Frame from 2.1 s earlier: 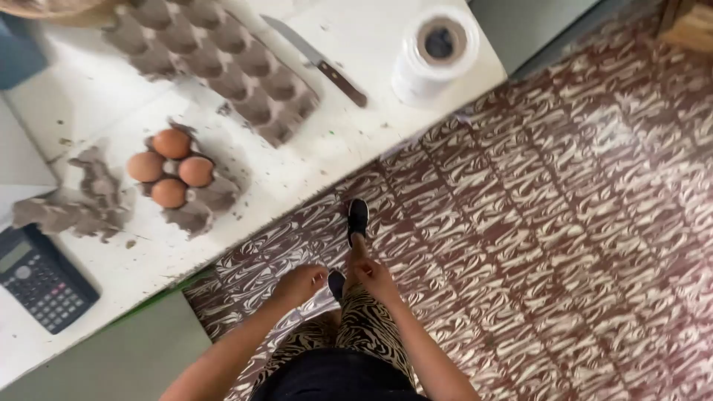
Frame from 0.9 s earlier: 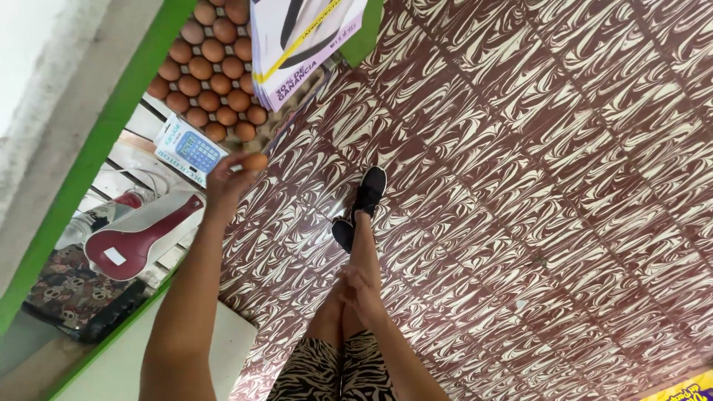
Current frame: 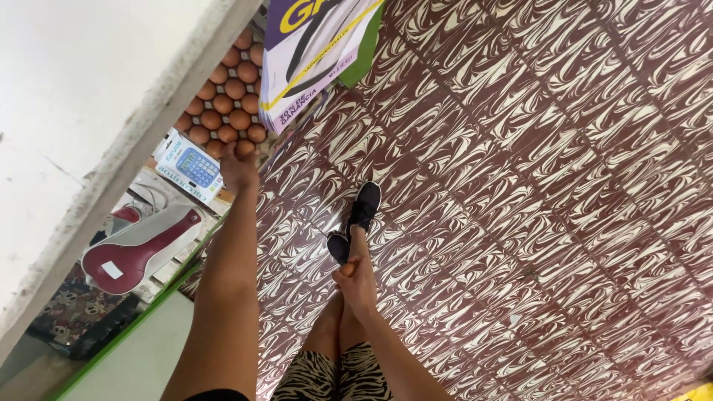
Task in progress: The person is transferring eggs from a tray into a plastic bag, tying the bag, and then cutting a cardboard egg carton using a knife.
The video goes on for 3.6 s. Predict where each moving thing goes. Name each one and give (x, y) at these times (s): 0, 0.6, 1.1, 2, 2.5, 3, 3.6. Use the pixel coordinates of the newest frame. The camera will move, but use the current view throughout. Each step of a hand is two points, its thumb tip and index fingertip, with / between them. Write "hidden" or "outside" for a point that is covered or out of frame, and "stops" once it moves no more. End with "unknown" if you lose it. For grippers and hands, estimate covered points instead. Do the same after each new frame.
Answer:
brown egg: (348, 268) (338, 314) outside outside stops
brown egg: (244, 148) (284, 365) outside outside stops
left hand: (258, 150)/(238, 143) (287, 373)/(285, 351) outside outside outside unknown
right hand: (331, 276)/(347, 263) (327, 337)/(334, 311) unknown

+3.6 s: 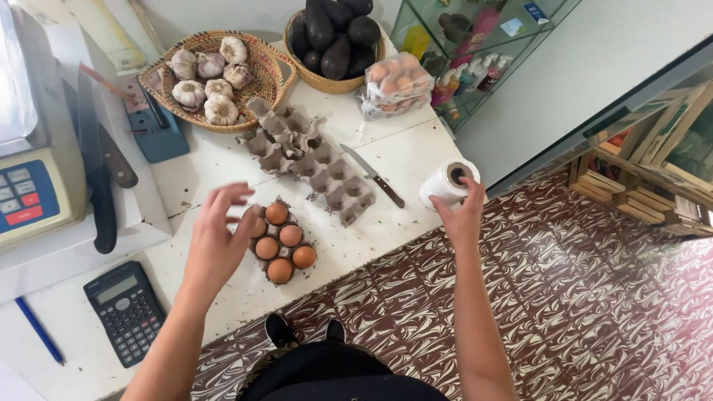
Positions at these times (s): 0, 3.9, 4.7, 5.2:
white roll of plastic bags: (449, 185) (439, 174) (432, 179) (432, 179)
clear plastic bag: hidden (487, 353) outside outside
left hand: (258, 208)/(254, 193) (498, 233)/(484, 213) outside unknown
right hand: (431, 198)/(462, 180) (500, 359)/(491, 348) outside outside

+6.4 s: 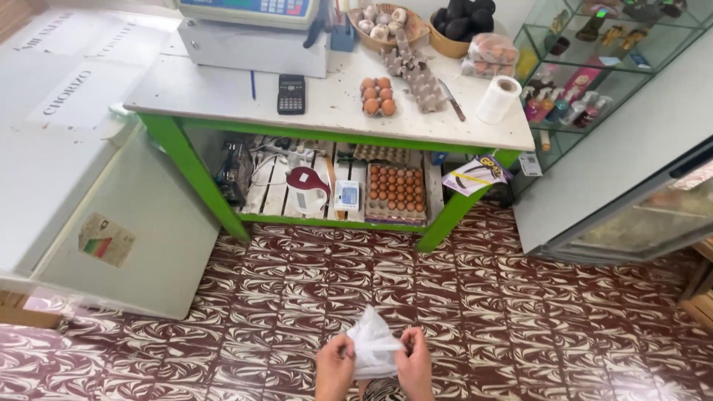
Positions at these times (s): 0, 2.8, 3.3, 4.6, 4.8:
clear plastic bag: (372, 343) (217, 107) (226, 212) (344, 63) (347, 72)
left hand: (347, 359)/(350, 358) (135, 64)/(134, 63) (222, 210)/(218, 206) (340, 70)/(352, 56) (354, 85)/(355, 71)
right hand: (397, 346)/(403, 344) (238, 101)/(235, 93) (231, 198)/(229, 198) (422, 116)/(419, 113) (419, 101)/(421, 99)

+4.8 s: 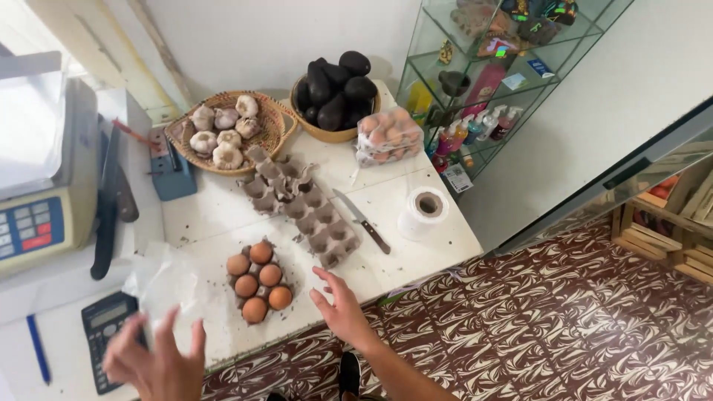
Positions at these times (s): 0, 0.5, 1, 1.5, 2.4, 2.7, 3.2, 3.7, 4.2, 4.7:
brown egg: (280, 297) (274, 296) (273, 297) (289, 292) (269, 330) (272, 330) (279, 323) (278, 322) (296, 305) (292, 302)
brown egg: (254, 310) (250, 305) (250, 310) (266, 308) (248, 354) (249, 352) (257, 346) (256, 345) (272, 321) hidden
six-cell cardboard carton with eggs: (258, 282) (256, 278) (255, 281) (268, 277) (242, 323) (245, 320) (252, 314) (251, 315) (274, 290) (263, 280)
clear plastic bag: (173, 290) (173, 290) (173, 290) (173, 290) (191, 270) (197, 262) (224, 258) (227, 257) (235, 243) (235, 250)
left hand: (192, 318)/(181, 309) (232, 301)/(229, 294) (238, 299)/(236, 289) (195, 320)/(185, 308) (227, 273)/(227, 267) (245, 264)/(239, 277) (256, 270)/(250, 279) (257, 266)/(265, 261) (232, 288)/(236, 274) (284, 285)/(282, 285)
right hand: (310, 292)/(312, 268) (270, 272)/(280, 258) (269, 265)/(268, 257) (283, 268)/(279, 256) (257, 306)/(252, 296) (262, 305)/(257, 293) (270, 297)/(264, 289) (267, 296)/(261, 289) (293, 279)/(289, 269) (286, 279)/(276, 273)

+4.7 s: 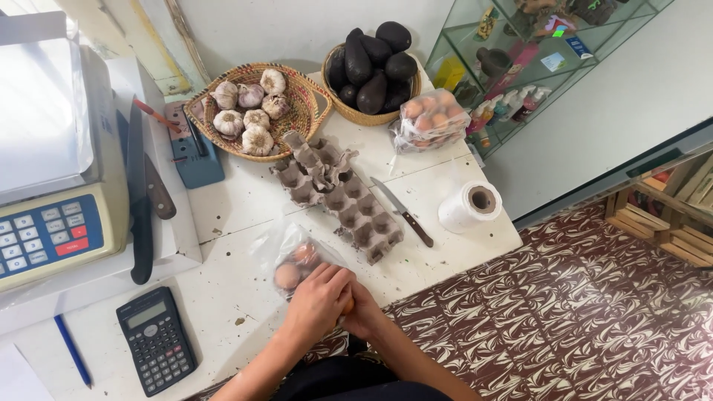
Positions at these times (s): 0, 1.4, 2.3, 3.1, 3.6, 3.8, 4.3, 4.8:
brown egg: (346, 304) (331, 293) (328, 292) (310, 309) (305, 309) (305, 309) (323, 293) (323, 286)
brown egg: hidden (314, 311) (306, 305) (289, 324) (284, 320) (284, 320) (300, 303) (299, 294)
six-cell cardboard carton with eggs: (313, 281) (307, 279) (306, 274) (287, 291) (287, 287) (287, 287) (304, 273) (306, 265)
clear plastic bag: (292, 254) (294, 259) (296, 253) (282, 277) (280, 273) (284, 270) (297, 260) (303, 253)
left hand: (344, 290)/(344, 290) (289, 308)/(288, 289) (278, 300)/(281, 292) (275, 343)/(270, 347) (297, 329)/(270, 327) (297, 331)/(275, 330) (291, 310)/(286, 300) (285, 302)/(283, 298)
right hand: (339, 281)/(327, 273) (334, 320)/(342, 258) (334, 304)/(327, 261) (316, 321)/(311, 280) (319, 294)/(316, 288) (329, 299)/(329, 293) (316, 311)/(327, 273) (318, 304)/(328, 271)

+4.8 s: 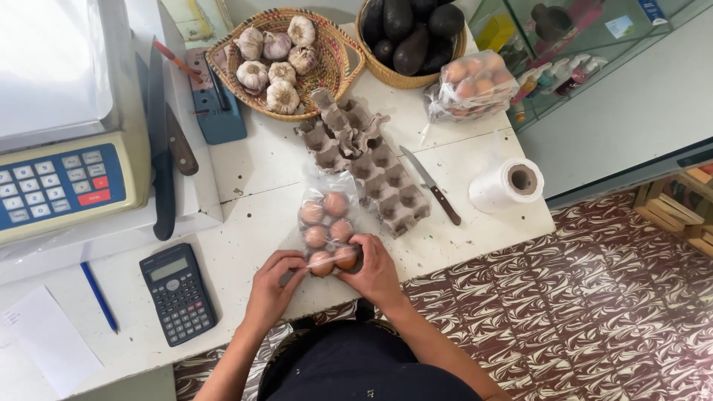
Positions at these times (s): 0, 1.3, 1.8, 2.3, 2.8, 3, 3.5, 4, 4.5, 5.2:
brown egg: (345, 257) (346, 252) (341, 249) (341, 249) (341, 249) (341, 249) (341, 249) (341, 249) (329, 252) (323, 251)
brown egg: (321, 263) (324, 258) (319, 262) (319, 262) (319, 262) (319, 262) (319, 262) (319, 262) (305, 251) (300, 249)
six-cell cardboard carton with eggs: (329, 234) (327, 228) (319, 230) (319, 230) (319, 230) (319, 230) (319, 230) (319, 230) (316, 224) (315, 224)
clear plastic bag: (328, 223) (322, 222) (316, 241) (319, 238) (323, 237) (322, 241) (325, 245) (327, 242) (318, 233) (318, 233)
left hand: (306, 270)/(306, 266) (314, 285)/(307, 291) (324, 307)/(314, 297) (342, 267)/(325, 256) (343, 266)/(327, 253) (356, 300)/(339, 280) (337, 292)/(309, 280) (348, 306)/(343, 290) (325, 272)/(302, 273) (345, 265)/(335, 274)
right hand: (338, 274)/(351, 242) (336, 266)/(352, 242) (341, 261)/(354, 257) (370, 275)/(374, 279) (370, 273)/(380, 279) (374, 267)/(364, 257) (370, 283)/(358, 272) (363, 282)/(361, 278) (348, 253)/(349, 236) (351, 259)/(350, 254)

